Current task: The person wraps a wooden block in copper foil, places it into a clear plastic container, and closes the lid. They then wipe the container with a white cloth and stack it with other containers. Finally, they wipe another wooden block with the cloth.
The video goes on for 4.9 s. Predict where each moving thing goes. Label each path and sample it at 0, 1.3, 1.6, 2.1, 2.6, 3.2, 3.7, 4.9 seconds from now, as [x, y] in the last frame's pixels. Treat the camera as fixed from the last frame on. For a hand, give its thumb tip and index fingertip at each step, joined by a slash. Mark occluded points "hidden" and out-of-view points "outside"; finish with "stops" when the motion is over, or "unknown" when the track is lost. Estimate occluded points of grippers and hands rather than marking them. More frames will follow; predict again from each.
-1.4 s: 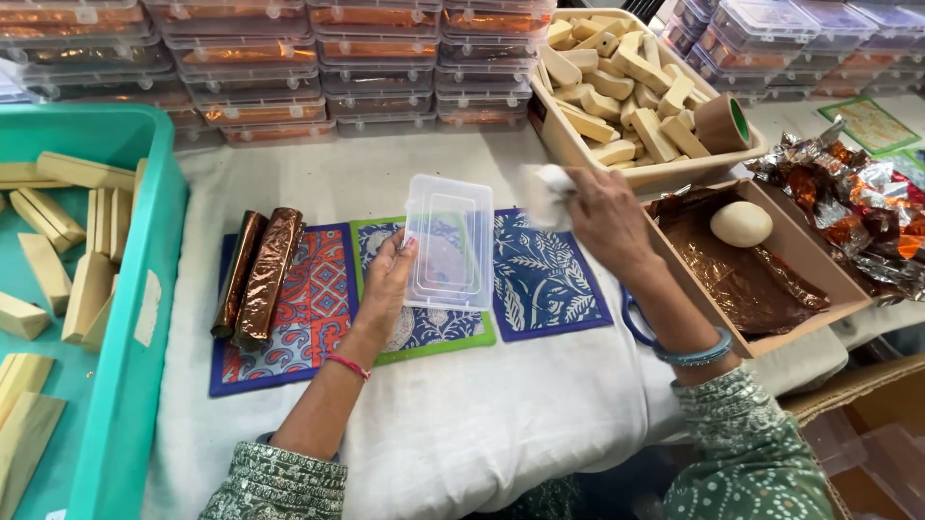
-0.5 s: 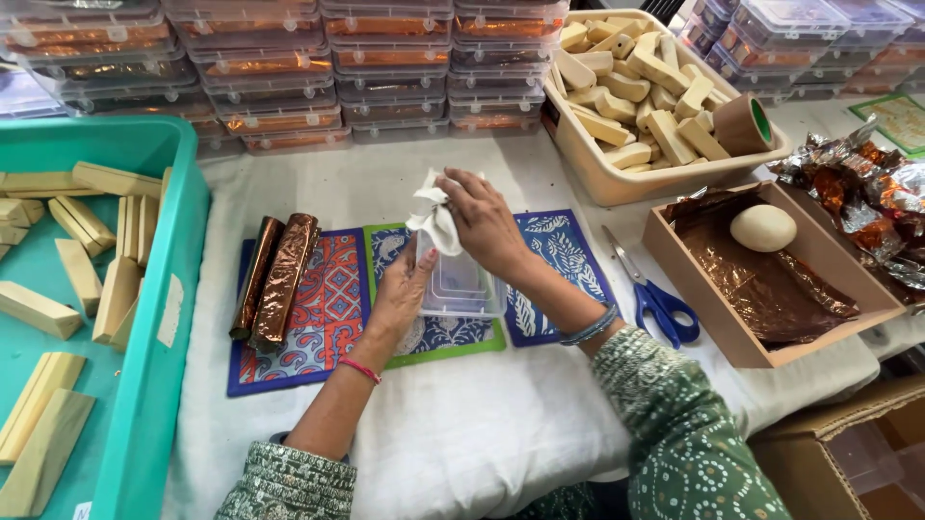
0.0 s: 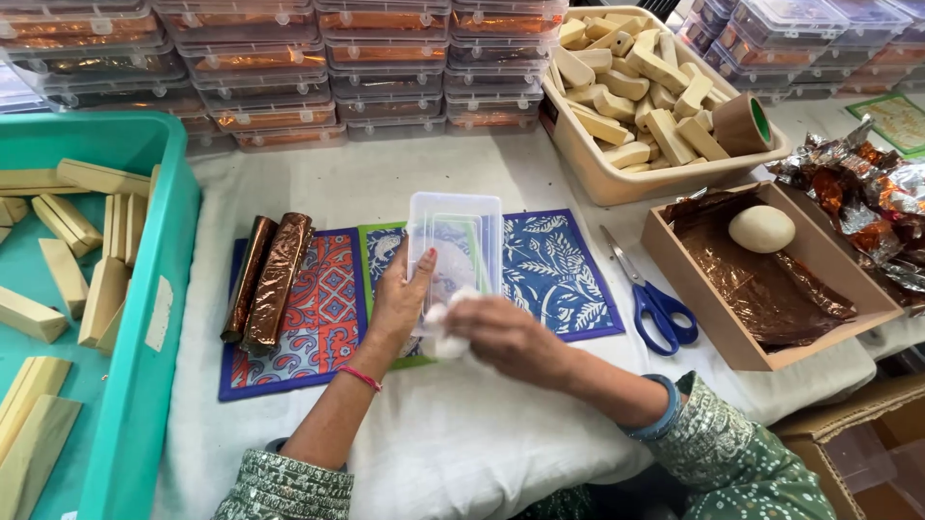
clear plastic hinged container: [455, 257] [427, 246] [474, 282] [433, 252] [434, 233] [426, 243] [463, 272] [465, 245]
white cloth: [448, 324] [485, 244] [514, 230] [491, 234] [471, 263] [516, 229] [521, 198] [541, 199]
left hand: [436, 254]/[430, 235] [398, 246]/[389, 228] [395, 226]/[407, 218] [386, 248]/[390, 243] [375, 244]/[392, 238] [365, 248]/[374, 237] [403, 251]/[409, 247] [438, 261]/[426, 242]
right hand: [468, 340]/[448, 328] [469, 266]/[472, 245] [521, 251]/[504, 241] [488, 250]/[487, 236] [477, 273]/[463, 258] [525, 240]/[527, 230] [522, 218]/[511, 209] [540, 210]/[542, 191]

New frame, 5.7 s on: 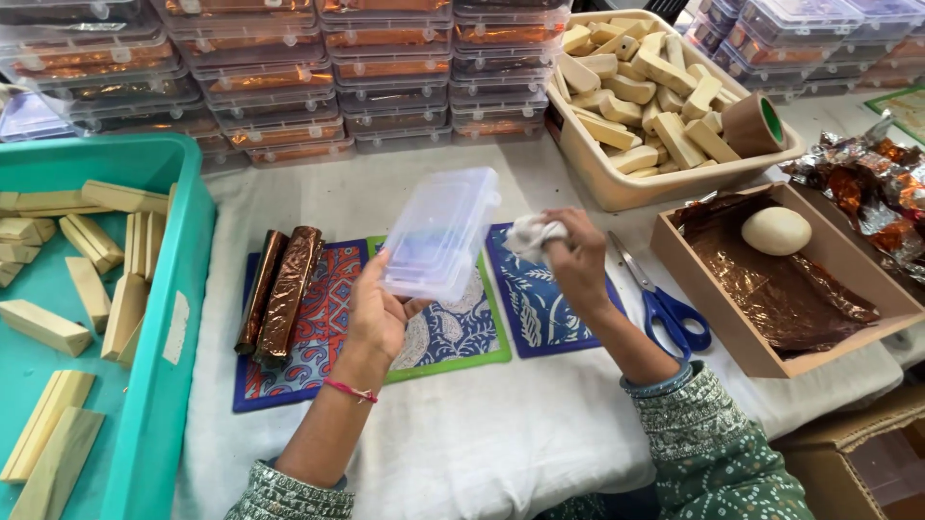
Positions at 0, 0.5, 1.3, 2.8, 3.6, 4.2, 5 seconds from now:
clear plastic hinged container: [438, 235] [455, 260] [453, 276] [434, 259] [440, 254] [452, 280] [425, 265]
white cloth: [532, 237] [566, 254] [566, 254] [566, 254] [566, 254] [566, 254] [540, 194]
left hand: [381, 252]/[401, 247] [387, 251]/[412, 251] [378, 249]/[410, 254] [433, 261]/[389, 230] [412, 258]/[386, 218] [418, 262]/[379, 201] [346, 234]/[367, 220]
right hand: [549, 242]/[534, 231] [507, 266]/[505, 223] [457, 314]/[455, 284] [438, 269]/[452, 238] [465, 269]/[462, 234] [485, 230]/[483, 218] [540, 208]/[544, 182]

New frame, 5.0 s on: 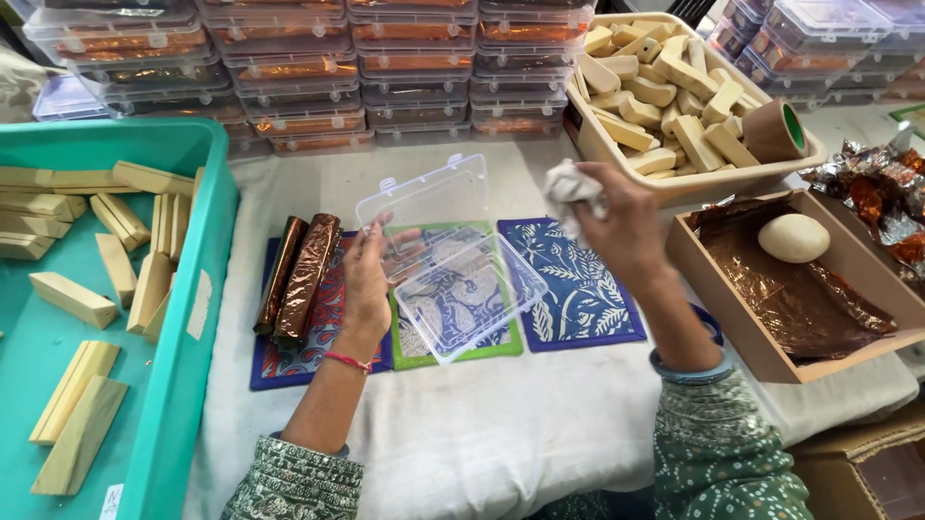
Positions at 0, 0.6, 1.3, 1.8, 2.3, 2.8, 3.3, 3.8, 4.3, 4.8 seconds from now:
clear plastic hinged container: [448, 260] [457, 263] [448, 268] [445, 251] [440, 252] [441, 243] [445, 238] [456, 245] [420, 220] [424, 220]
white cloth: [571, 192] [434, 190] [461, 251] [422, 243] [459, 236] [404, 272] [456, 198] [456, 259] [443, 227] [409, 264]
left hand: [372, 227]/[392, 213] [374, 224]/[415, 201] [378, 228]/[414, 209] [405, 231]/[415, 212] [421, 252]/[412, 224] [401, 242]/[392, 225] [420, 248]/[418, 224] [440, 259]/[437, 224] [385, 233]/[395, 206] [385, 229]/[401, 210]
right hand: [567, 208]/[572, 182] [453, 217]/[436, 192] [479, 251]/[469, 250] [451, 267]/[426, 254] [485, 258]/[472, 240] [429, 306]/[403, 292] [475, 232]/[460, 208] [469, 291]/[471, 289] [456, 251]/[446, 214] [436, 282]/[416, 248]

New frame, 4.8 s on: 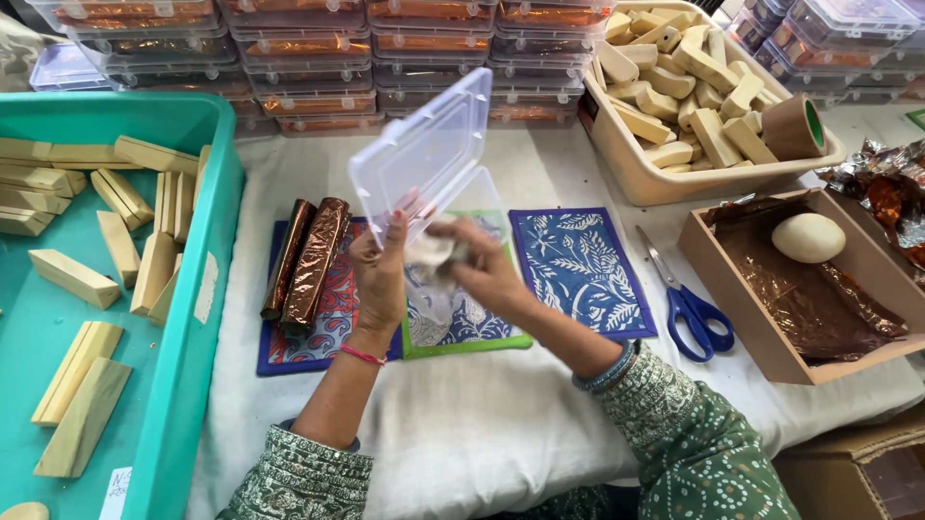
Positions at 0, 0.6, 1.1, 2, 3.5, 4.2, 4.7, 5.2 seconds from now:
clear plastic hinged container: [437, 207] [435, 211] [442, 213] [426, 207] [425, 199] [445, 202] [366, 178] [358, 170]
white cloth: [429, 251] [461, 245] [457, 248] [417, 257] [420, 301] [425, 299] [504, 189] [399, 304]
left hand: [398, 215]/[413, 196] [406, 211]/[416, 198] [419, 220]/[424, 204] [384, 214]/[406, 203] [380, 206]/[402, 194] [415, 219]/[422, 202] [303, 202]/[333, 181] [304, 204]/[332, 179]
right hand: [445, 271]/[425, 235] [480, 268]/[463, 242] [470, 262]/[468, 244] [444, 289]/[419, 264] [444, 322]/[418, 303] [441, 312]/[426, 302] [511, 197]/[506, 185] [426, 334]/[410, 312]

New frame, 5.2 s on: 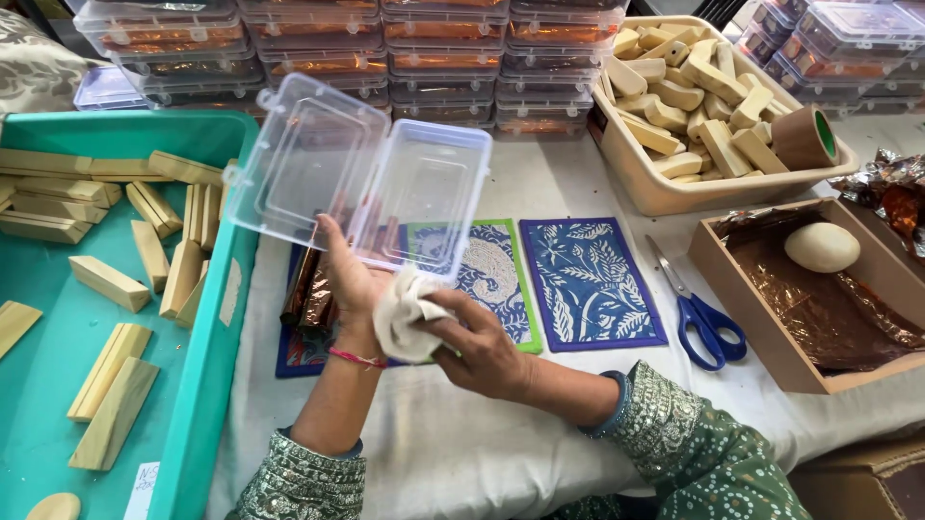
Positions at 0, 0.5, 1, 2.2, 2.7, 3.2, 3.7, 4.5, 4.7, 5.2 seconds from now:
clear plastic hinged container: [369, 185] [395, 185] [453, 216] [454, 230] [453, 231] [448, 223] [448, 225] [453, 238] [458, 236] [461, 235]
white cloth: [408, 313] [448, 242] [535, 214] [659, 217] [661, 262] stops
copper foil-wrapped block: [318, 293] [318, 293] [318, 293] [318, 293] [318, 293] [306, 292] [318, 288] [391, 228] [468, 243] [466, 255]
left hand: [317, 218]/[344, 194] [336, 217]/[366, 192] [391, 211]/[421, 209] [418, 270]/[392, 232] [429, 269]/[396, 237] [431, 273]/[421, 267] [432, 273]/[419, 274] [422, 273]/[399, 244] [413, 271]/[387, 233] [418, 261]/[420, 227]
right hand: [434, 344]/[418, 322] [467, 273]/[453, 254] [547, 196]/[523, 200] [647, 236]/[658, 225] [461, 280]/[442, 264] [330, 274]/[309, 268] [346, 278]/[314, 270] [417, 241]/[400, 216] [474, 258]/[459, 237] [472, 270]/[456, 249]

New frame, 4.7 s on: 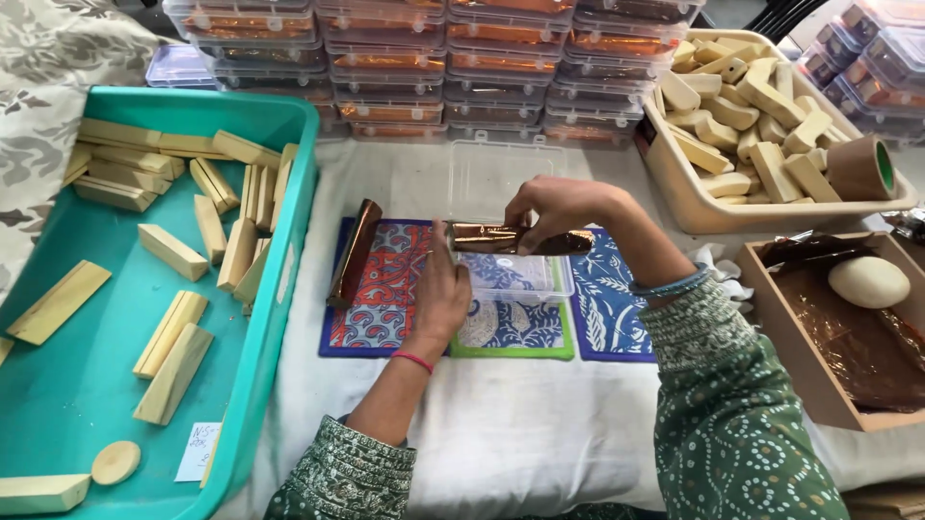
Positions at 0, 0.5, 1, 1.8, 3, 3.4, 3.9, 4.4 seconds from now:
copper foil-wrapped block: [520, 240] [512, 251] [506, 254] [501, 249] [501, 250] [508, 247] [520, 244] [520, 244]
left hand: [461, 261]/[440, 221] [469, 252]/[475, 219] [462, 249]/[473, 234] [465, 256]/[464, 235] [473, 259]/[462, 265] [480, 253]/[471, 253] [454, 256]/[447, 241] [467, 252]/[453, 232]
right hand: [526, 255]/[512, 233] [519, 267]/[504, 243] [535, 240]/[524, 218] [548, 251]/[548, 243] [556, 262]/[560, 263] [554, 259]/[560, 256] [383, 249]/[354, 244] [363, 250]/[352, 255]

